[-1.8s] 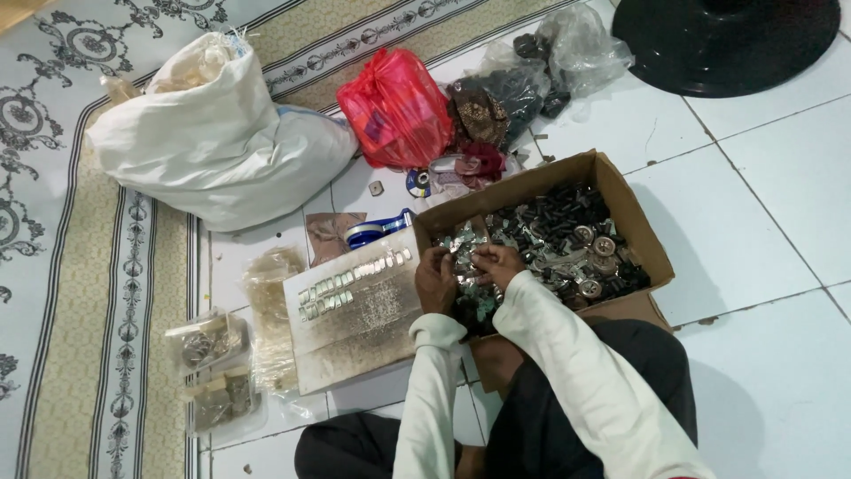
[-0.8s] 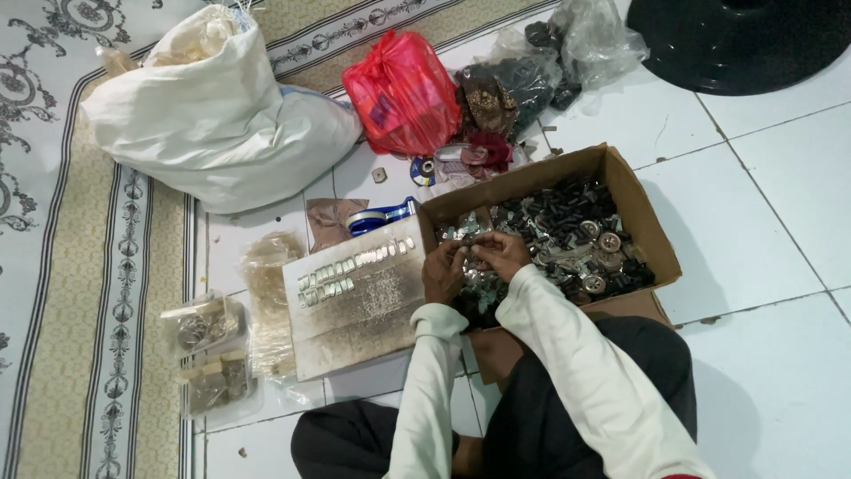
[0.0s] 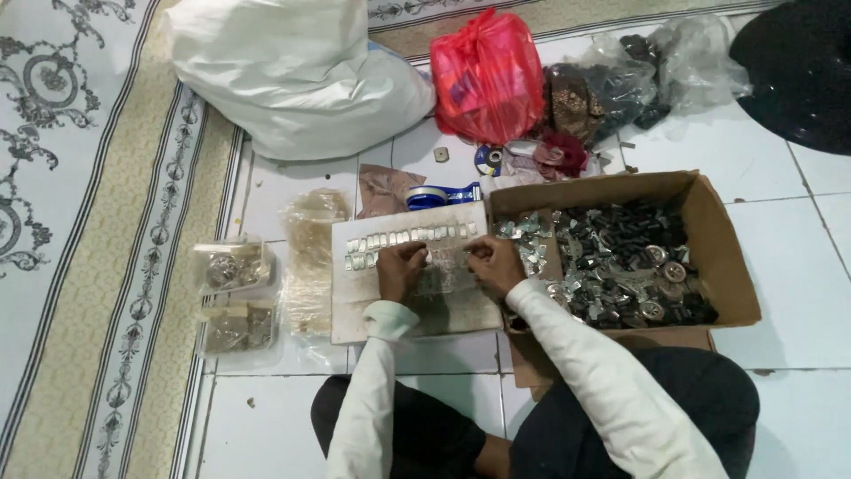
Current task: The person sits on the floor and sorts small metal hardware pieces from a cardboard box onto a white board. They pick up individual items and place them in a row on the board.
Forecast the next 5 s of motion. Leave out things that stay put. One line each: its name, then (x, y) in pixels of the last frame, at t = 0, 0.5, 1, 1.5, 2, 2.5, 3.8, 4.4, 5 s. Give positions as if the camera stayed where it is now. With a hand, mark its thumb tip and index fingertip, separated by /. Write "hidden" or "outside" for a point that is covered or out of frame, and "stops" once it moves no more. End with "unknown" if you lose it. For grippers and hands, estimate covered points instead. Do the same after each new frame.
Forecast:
small silver metal clip: (428, 250) (402, 243) (397, 246) (399, 249) (401, 253) stops
small silver metal clip: (467, 251) (409, 242) (408, 246) (403, 247) (412, 245) (412, 256) stops
left hand: (425, 252)/(424, 245) (402, 247)/(403, 241) (398, 251)/(403, 243) (408, 266)/(411, 264) (407, 269)/(410, 262) (473, 264)/(478, 257) (516, 243)/(517, 242) (521, 242)/(526, 241) (516, 238)/(519, 238)
right hand: (470, 257)/(465, 248) (417, 247)/(415, 240) (421, 250)/(418, 243) (419, 249)/(412, 243) (418, 249)/(420, 244) (515, 228)/(511, 222) (533, 248)/(534, 241) (530, 246)/(534, 240) (529, 240)/(533, 237)

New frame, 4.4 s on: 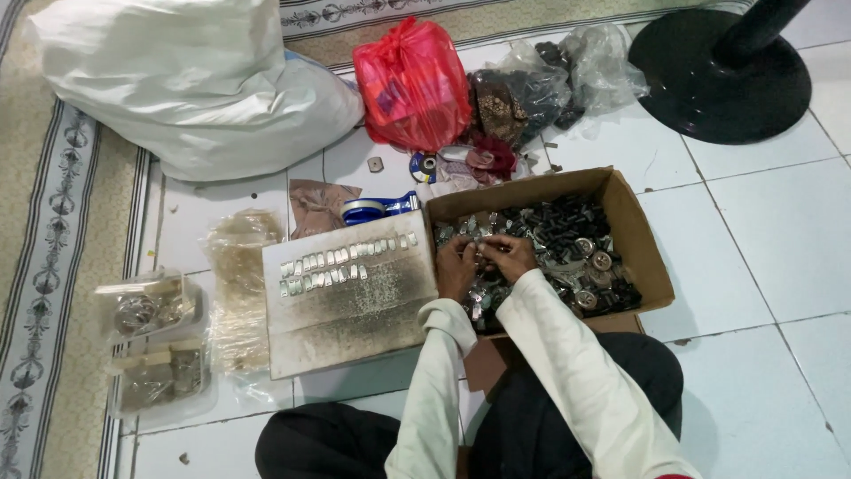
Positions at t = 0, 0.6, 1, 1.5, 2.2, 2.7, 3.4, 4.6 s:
small silver metal clip: (476, 246) (474, 242) (475, 241) (472, 242) (462, 235) (454, 234) (416, 249) (367, 267)
small silver metal clip: hidden hidden hidden hidden hidden (468, 246) (468, 236) (390, 254)
left hand: (470, 244)/(474, 243) (465, 241)/(467, 240) (467, 242)/(467, 241) (475, 243)/(476, 239) (462, 236)/(459, 229) (455, 235)/(453, 225) (420, 251)/(417, 248) (369, 282)/(368, 274)
right hand: (478, 248)/(482, 241) (477, 242)/(480, 238) (484, 240)/(487, 232) (477, 240)/(481, 241) (493, 244)/(492, 232) (466, 253)/(466, 247) (465, 236)/(472, 232) (393, 263)/(389, 248)

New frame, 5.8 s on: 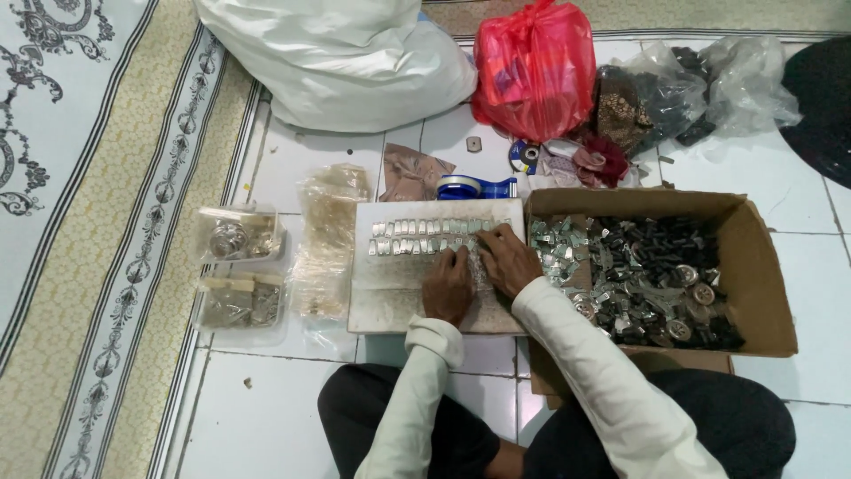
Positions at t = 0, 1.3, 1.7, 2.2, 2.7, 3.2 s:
small silver metal clip: hidden hidden (558, 255) (576, 247) (570, 240) (567, 240)
small silver metal clip: hidden hidden hidden hidden (584, 255) (598, 240)
left hand: (463, 264)/(466, 252) (559, 272)/(555, 259) (564, 271)/(561, 248) (585, 246)/(582, 242) (570, 240)/(573, 240) (568, 243)/(573, 243)
right hand: (481, 251)/(477, 237) (575, 255)/(563, 253) (570, 251)/(564, 254) (575, 248)/(579, 242) (586, 262)/(593, 256) (598, 240)/(599, 232)

